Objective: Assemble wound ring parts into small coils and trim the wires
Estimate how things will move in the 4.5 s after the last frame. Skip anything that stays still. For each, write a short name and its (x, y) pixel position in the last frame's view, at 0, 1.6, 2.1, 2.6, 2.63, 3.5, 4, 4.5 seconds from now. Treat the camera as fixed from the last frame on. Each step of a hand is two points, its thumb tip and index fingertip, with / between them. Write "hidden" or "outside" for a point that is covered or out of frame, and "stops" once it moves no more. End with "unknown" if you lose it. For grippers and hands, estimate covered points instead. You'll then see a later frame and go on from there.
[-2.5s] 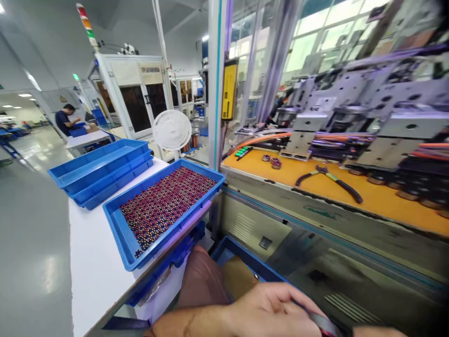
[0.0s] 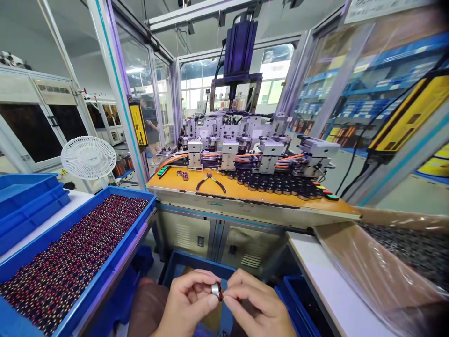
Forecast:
red wire-wound metal ring: (217, 291) (179, 264) (191, 269) (200, 274) (200, 274) stops
green and black cutting pliers: (210, 180) hidden (237, 229) (235, 320) (234, 320) (225, 309) (226, 310) (232, 310)
left hand: (217, 302)/(215, 285) (178, 276)/(179, 266) (190, 280)/(192, 268) (199, 284)/(203, 273) (199, 284)/(203, 274) (197, 284)/(200, 275) (199, 284)/(202, 276) (197, 295)/(187, 275)

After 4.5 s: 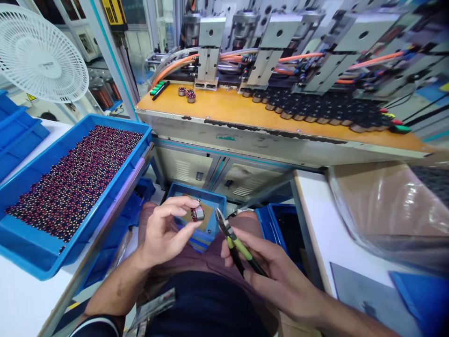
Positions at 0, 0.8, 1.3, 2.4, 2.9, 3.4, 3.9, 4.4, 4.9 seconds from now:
red wire-wound metal ring: (197, 213) (198, 215) (198, 216) (163, 238) (63, 259) (63, 254) hidden hidden hidden
green and black cutting pliers: (235, 242) (228, 245) (227, 244) hidden hidden hidden (220, 110) (218, 101) (220, 101)
red wire-wound metal ring: (191, 98) (191, 98) (191, 98) (191, 98) (191, 98) (191, 98) (191, 98) (184, 97) (155, 104)
left hand: (196, 227)/(185, 215) (196, 229)/(192, 212) (195, 230)/(193, 212) (161, 240)/(164, 231) (73, 259)/(75, 249) (61, 263)/(63, 259) (59, 237)/(60, 234) (188, 107)/(183, 96) (170, 107)/(154, 93)

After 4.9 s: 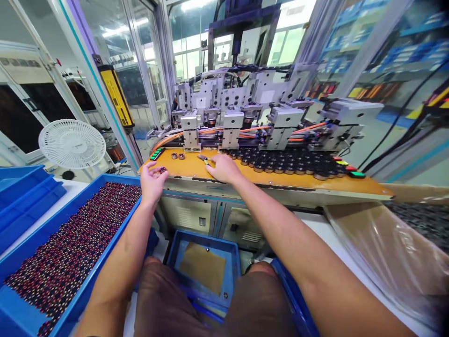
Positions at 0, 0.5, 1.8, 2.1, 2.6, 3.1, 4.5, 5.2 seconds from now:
red wire-wound metal ring: (157, 172) (161, 268) (191, 294) (187, 293) (190, 297) (193, 297) (192, 301) (192, 307)
left hand: (168, 173)/(157, 163) (172, 275)/(154, 249) (196, 307)/(177, 267) (193, 310)/(173, 265) (193, 313)/(180, 269) (201, 317)/(197, 287) (194, 317)/(193, 287) (192, 327)/(195, 292)
right hand: (205, 167)/(211, 165) (194, 202)/(190, 188) (203, 302)/(211, 292) (202, 295)/(208, 306) (202, 293)/(209, 305) (196, 292)/(206, 301) (198, 275)/(206, 283) (202, 298)/(206, 312)

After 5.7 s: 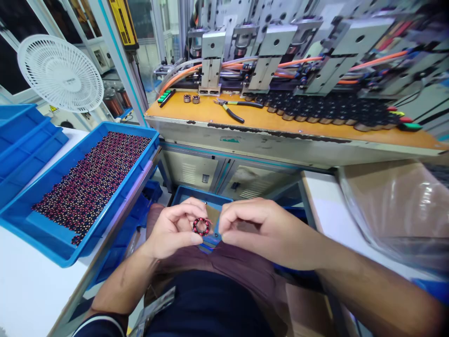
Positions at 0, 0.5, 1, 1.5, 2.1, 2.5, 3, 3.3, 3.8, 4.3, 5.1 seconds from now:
red wire-wound metal ring: (201, 227) (203, 233) (207, 227) (212, 222) (215, 230) (214, 241) (212, 223) (218, 236) (212, 218) (212, 230) (213, 222)
left hand: (204, 246)/(206, 220) (202, 245)/(208, 222) (209, 245)/(208, 215) (211, 244)/(211, 222) (213, 243)/(216, 224) (190, 235)/(209, 225) (202, 238)/(195, 223) (202, 215)/(224, 242) (212, 237)/(207, 218) (185, 194)/(211, 216) (214, 233)/(200, 226)
right hand: (220, 233)/(225, 240) (215, 232)/(207, 231) (218, 222)/(215, 229) (226, 221)/(223, 227) (228, 233)/(225, 237) (230, 238)/(226, 243) (229, 219)/(225, 224) (230, 229)/(226, 234) (229, 218)/(227, 223) (228, 227)/(222, 233) (227, 216)/(230, 224)

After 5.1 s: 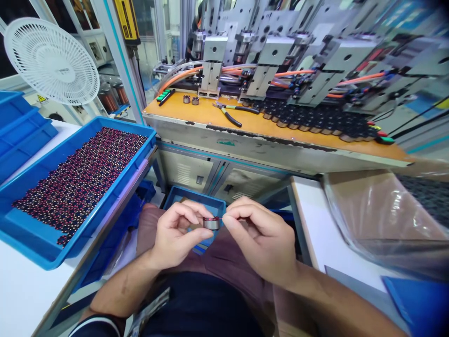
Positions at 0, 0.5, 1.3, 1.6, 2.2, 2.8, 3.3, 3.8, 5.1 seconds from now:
green and black cutting pliers: (231, 111) (231, 111) (231, 111) (231, 111) (231, 111) (231, 111) (231, 111) (225, 110) (225, 242)
red wire-wound metal ring: (211, 223) (207, 222) (211, 218) (209, 220) (201, 214) (202, 217) (199, 218) (177, 206) (196, 212)
left hand: (211, 234)/(199, 226) (207, 234)/(206, 221) (218, 231)/(216, 209) (213, 232)/(217, 213) (203, 223)/(209, 206) (203, 226)/(210, 205) (198, 228)/(204, 218) (178, 214)/(181, 205) (195, 222)/(198, 211)
right hand: (226, 217)/(228, 224) (211, 227)/(208, 222) (216, 230)/(217, 225) (216, 231)/(217, 224) (248, 212)/(246, 208) (216, 219)/(213, 225) (231, 213)/(229, 220) (227, 113)/(233, 108) (230, 259)/(213, 223)

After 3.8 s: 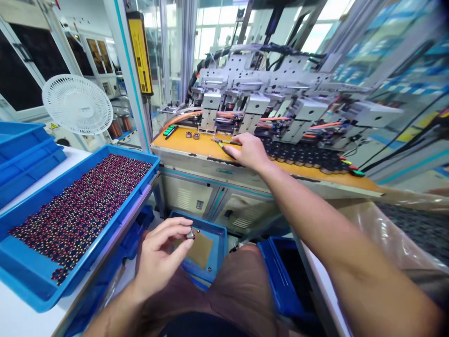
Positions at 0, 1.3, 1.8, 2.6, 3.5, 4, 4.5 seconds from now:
green and black cutting pliers: (226, 146) (238, 273) (234, 270) (234, 271) (240, 285) (234, 281) (233, 279)
red wire-wound metal ring: (189, 235) (208, 241) (205, 242) (205, 242) (207, 249) (205, 249) (203, 248)
left hand: (190, 242)/(193, 234) (207, 251)/(210, 240) (204, 252)/(209, 241) (204, 252)/(208, 241) (204, 262)/(203, 248) (203, 260)/(202, 244) (202, 259)/(201, 244)
right hand: (227, 149)/(232, 145) (242, 295)/(223, 253) (239, 294)/(223, 253) (233, 291)/(221, 282) (255, 330)/(220, 271) (250, 325)/(219, 271) (245, 319)/(227, 302)

